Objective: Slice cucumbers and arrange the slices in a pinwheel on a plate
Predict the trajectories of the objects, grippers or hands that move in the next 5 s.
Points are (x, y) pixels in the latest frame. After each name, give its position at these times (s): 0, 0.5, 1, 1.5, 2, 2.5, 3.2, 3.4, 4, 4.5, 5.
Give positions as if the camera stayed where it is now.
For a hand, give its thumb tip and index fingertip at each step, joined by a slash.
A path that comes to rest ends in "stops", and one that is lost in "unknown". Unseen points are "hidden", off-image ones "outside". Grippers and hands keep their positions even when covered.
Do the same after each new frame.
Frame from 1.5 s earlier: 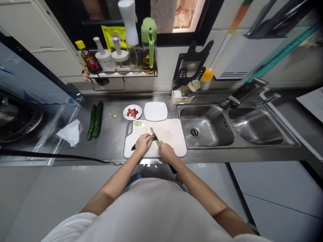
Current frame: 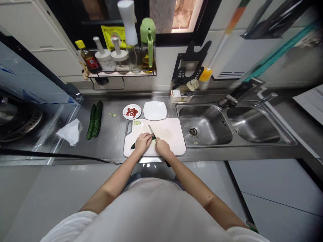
kitchen knife with black handle: (154, 136) (155, 138) (152, 133) (154, 136) (156, 141) (159, 146) (158, 144) (156, 140) (156, 138) (159, 134) (167, 135)
left hand: (151, 138)/(153, 136) (151, 138)/(153, 136) (151, 138)/(153, 135) (151, 138)/(153, 136) (151, 138)/(153, 136) (151, 138)/(153, 135) (151, 138)/(153, 135) (151, 138)/(154, 135) (151, 137)/(153, 134) (149, 134)/(150, 132) (160, 139)/(159, 136)
right hand: (158, 143)/(156, 141) (159, 145)/(157, 143) (155, 138)/(154, 137) (157, 142)/(156, 140) (160, 148)/(159, 146) (163, 153)/(161, 151) (162, 151)/(160, 150) (160, 146)/(158, 144) (160, 144)/(159, 142) (163, 142)/(162, 141) (168, 141)/(168, 140)

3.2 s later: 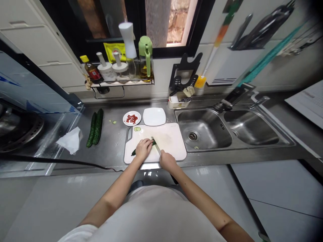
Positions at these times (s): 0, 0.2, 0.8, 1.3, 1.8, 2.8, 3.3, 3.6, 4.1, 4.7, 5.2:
kitchen knife with black handle: (158, 149) (157, 146) (156, 143) (159, 139) (167, 140) stops
thin cucumber slice: hidden hidden hidden (158, 144) (160, 144) (162, 141) (160, 141) (152, 136) (141, 129) stops
left hand: (151, 143)/(154, 141) (152, 143)/(154, 141) (152, 142)/(154, 139) (149, 139)/(151, 137) (160, 144)/(160, 141) (160, 142)/(162, 141) (161, 140)/(161, 140) (145, 129)/(144, 130) (140, 128)/(138, 128) (140, 129)/(139, 128) (144, 133)/(144, 132)
right hand: (163, 157)/(161, 155) (161, 152)/(159, 150) (160, 149)/(159, 148) (163, 147)/(162, 146) (168, 146)/(168, 145) (170, 147)/(169, 147) stops

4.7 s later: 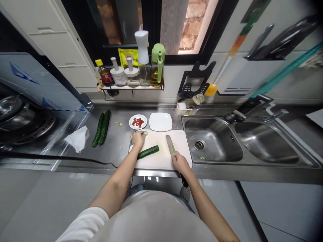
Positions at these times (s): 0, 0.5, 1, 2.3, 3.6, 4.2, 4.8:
kitchen knife with black handle: (172, 149) (172, 148) (167, 149) (162, 148) (160, 147) (161, 152) (158, 144)
left hand: (145, 133)/(144, 132) (149, 138)/(148, 137) (155, 149)/(155, 146) stops
right hand: (174, 156)/(174, 156) (174, 155)/(174, 155) (170, 156)/(170, 156) (165, 157)/(164, 156) (163, 154)/(162, 152) (165, 160)/(164, 158) (161, 151)/(160, 149)

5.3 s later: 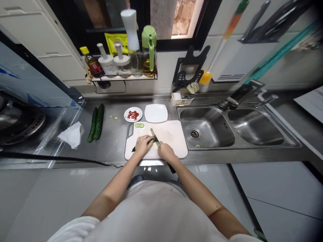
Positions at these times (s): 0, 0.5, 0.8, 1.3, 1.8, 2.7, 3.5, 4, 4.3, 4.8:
kitchen knife with black handle: (157, 141) (155, 138) (156, 139) (155, 137) (155, 137) (155, 138) (158, 144) (158, 145) (155, 138) (159, 147)
right hand: (161, 147)/(159, 145) (159, 144)/(157, 141) (160, 146)/(159, 144) (158, 143)/(157, 141) (158, 143)/(157, 142) (159, 144)/(157, 142) (161, 151)/(160, 149) (162, 151)/(161, 150) (158, 145)/(157, 142) (163, 153)/(162, 153)

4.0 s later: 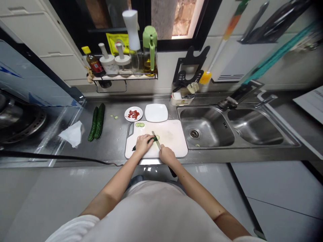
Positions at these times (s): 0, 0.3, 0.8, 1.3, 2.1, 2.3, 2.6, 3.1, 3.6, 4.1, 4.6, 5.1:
kitchen knife with black handle: (158, 144) (155, 138) (160, 146) (165, 150) (171, 144) (171, 143) (171, 143) (171, 143) (171, 143) (171, 143) (171, 143) (163, 141)
thin cucumber slice: (157, 137) (157, 137) (157, 137) (157, 137) (158, 138) (158, 136) (145, 127) stops
left hand: (153, 140)/(154, 137) (153, 140)/(154, 137) (153, 139)/(154, 137) (154, 140)/(154, 136) (158, 137)/(157, 137) (159, 135)/(159, 135) (148, 127)/(147, 127) (144, 124)/(143, 125) (144, 126)/(143, 125) (146, 129)/(146, 128) (151, 140)/(151, 138) (153, 140)/(153, 137)
right hand: (162, 151)/(161, 149) (159, 144)/(157, 141) (163, 153)/(163, 152) (171, 158)/(170, 159) (174, 150)/(174, 150) (174, 150)/(174, 150) (174, 149)/(173, 150) (174, 149)/(173, 150) (174, 149)/(173, 150) (174, 149)/(173, 150) (174, 149)/(173, 150) (166, 147)/(166, 148)

